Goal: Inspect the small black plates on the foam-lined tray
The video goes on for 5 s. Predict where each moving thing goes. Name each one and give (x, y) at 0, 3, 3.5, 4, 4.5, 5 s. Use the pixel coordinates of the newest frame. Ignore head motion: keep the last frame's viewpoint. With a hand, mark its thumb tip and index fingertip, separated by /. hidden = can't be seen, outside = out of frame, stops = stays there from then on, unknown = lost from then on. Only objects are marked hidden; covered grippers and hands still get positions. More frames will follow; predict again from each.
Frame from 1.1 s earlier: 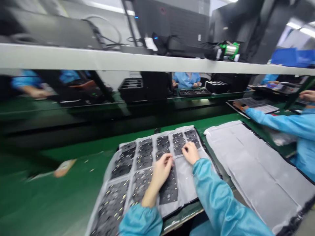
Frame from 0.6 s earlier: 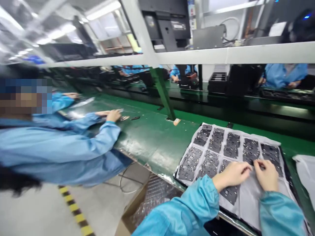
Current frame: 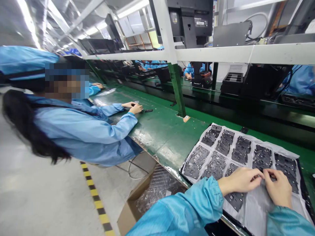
small black plate: hidden (249, 149) (264, 173) (266, 175) (266, 177) (263, 174)
left hand: (261, 182)/(265, 178) (240, 150)/(240, 146) (263, 174)/(263, 173) (264, 177)/(265, 177) (265, 177)/(265, 176) (263, 176)/(258, 171)
right hand: (263, 173)/(264, 173) (270, 175)/(268, 176) (276, 174)/(271, 175) (277, 178)/(272, 180) (278, 177)/(272, 178) (274, 178)/(269, 173)

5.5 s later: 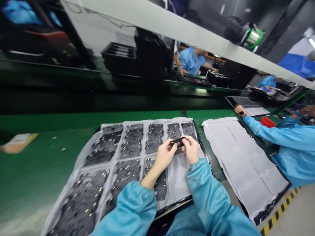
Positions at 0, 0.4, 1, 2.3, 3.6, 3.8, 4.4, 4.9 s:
small black plate: (178, 142) (180, 142) (178, 141) (173, 144) (174, 144) (176, 142) (173, 144) (171, 145)
left hand: (177, 144)/(177, 144) (178, 145)/(178, 145) (174, 140)/(176, 138) (168, 140)/(170, 141) (169, 137)/(172, 138) (171, 140)/(174, 137) (166, 141)/(171, 140) (165, 142)/(170, 141)
right hand: (183, 139)/(181, 139) (184, 139)/(184, 140) (183, 138)/(184, 138) (175, 143)/(176, 146) (179, 142)/(180, 145) (179, 141)/(180, 145) (177, 142)/(176, 141) (177, 142)/(175, 140)

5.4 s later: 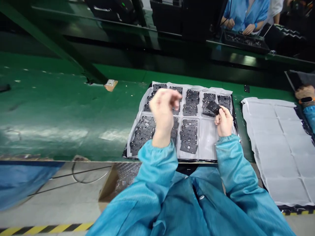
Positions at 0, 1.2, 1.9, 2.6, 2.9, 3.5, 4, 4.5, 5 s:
small black plate: (214, 108) (230, 109) (226, 110) (234, 109) (234, 110) (229, 110) (234, 110) (233, 110) (231, 110)
left hand: (172, 93)/(179, 101) (165, 156)/(164, 144) (161, 150)/(166, 139) (168, 150)/(174, 145) (160, 144)/(163, 138) (162, 148)/(165, 139) (166, 137)/(168, 131) (168, 137)/(173, 131) (166, 148)/(167, 138)
right hand: (220, 109)/(219, 107) (234, 111)/(234, 110) (231, 112)/(230, 111) (237, 113)/(237, 112) (237, 113)/(237, 112) (233, 111)/(233, 112) stops

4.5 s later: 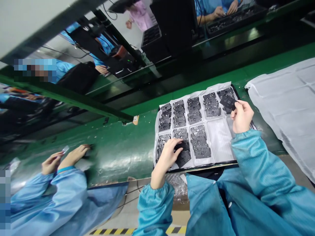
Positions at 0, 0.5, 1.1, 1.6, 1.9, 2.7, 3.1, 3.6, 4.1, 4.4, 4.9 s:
small black plate: (228, 103) (227, 103) (226, 103) (225, 104) (225, 104) (213, 125) (217, 126) stops
small black plate: (183, 157) (183, 158) (184, 158) (179, 159) (183, 161) (179, 161) (181, 152) (182, 154) (190, 151) (195, 147) (231, 105)
left hand: (181, 148)/(183, 141) (182, 158)/(180, 149) (183, 163)/(183, 159) (173, 164)/(174, 166) (179, 168)/(175, 173) (172, 162)/(178, 158) (179, 161)/(178, 150) (178, 161)/(179, 158) (186, 158)/(186, 156) (192, 155)/(192, 157) (182, 163)/(184, 158)
right hand: (236, 103)/(236, 102) (234, 103)/(235, 102) (233, 104)/(234, 103) (232, 103)/(233, 102) (232, 104)/(233, 103) (217, 119)/(215, 121) (219, 114)/(217, 115) (205, 130)/(205, 128) (199, 148)/(196, 143) (198, 143)/(195, 139) (236, 103)/(237, 101)

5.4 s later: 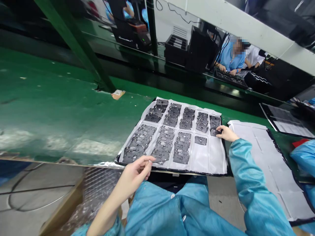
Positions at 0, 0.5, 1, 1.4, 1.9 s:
left hand: (152, 162)/(153, 160) (147, 166)/(148, 163) (151, 165)/(152, 163) (151, 166)/(152, 164) (160, 168)/(162, 169)
right hand: (217, 135)/(217, 131) (219, 126)/(218, 126) (220, 126)/(217, 125) (216, 134)/(216, 127) (226, 129)/(224, 126)

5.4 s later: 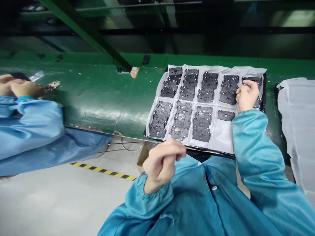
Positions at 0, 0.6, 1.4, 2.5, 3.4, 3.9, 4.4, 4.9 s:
small black plate: (146, 60) (146, 60) (146, 60) (146, 60) (178, 43) (229, 98) (219, 95) (221, 96)
left hand: (174, 145)/(182, 143) (209, 132)/(209, 121) (173, 133)/(175, 124) (167, 66)/(166, 65) (188, 50)/(184, 49) (230, 101)/(230, 96) (226, 99)/(225, 102) (226, 100)/(225, 102)
right hand: (241, 85)/(245, 83) (241, 86)/(244, 84) (239, 88)/(241, 85) (239, 89)/(237, 89) (240, 88)/(237, 89) (238, 87)/(231, 88) (226, 93)/(224, 93) (227, 93)/(224, 93)

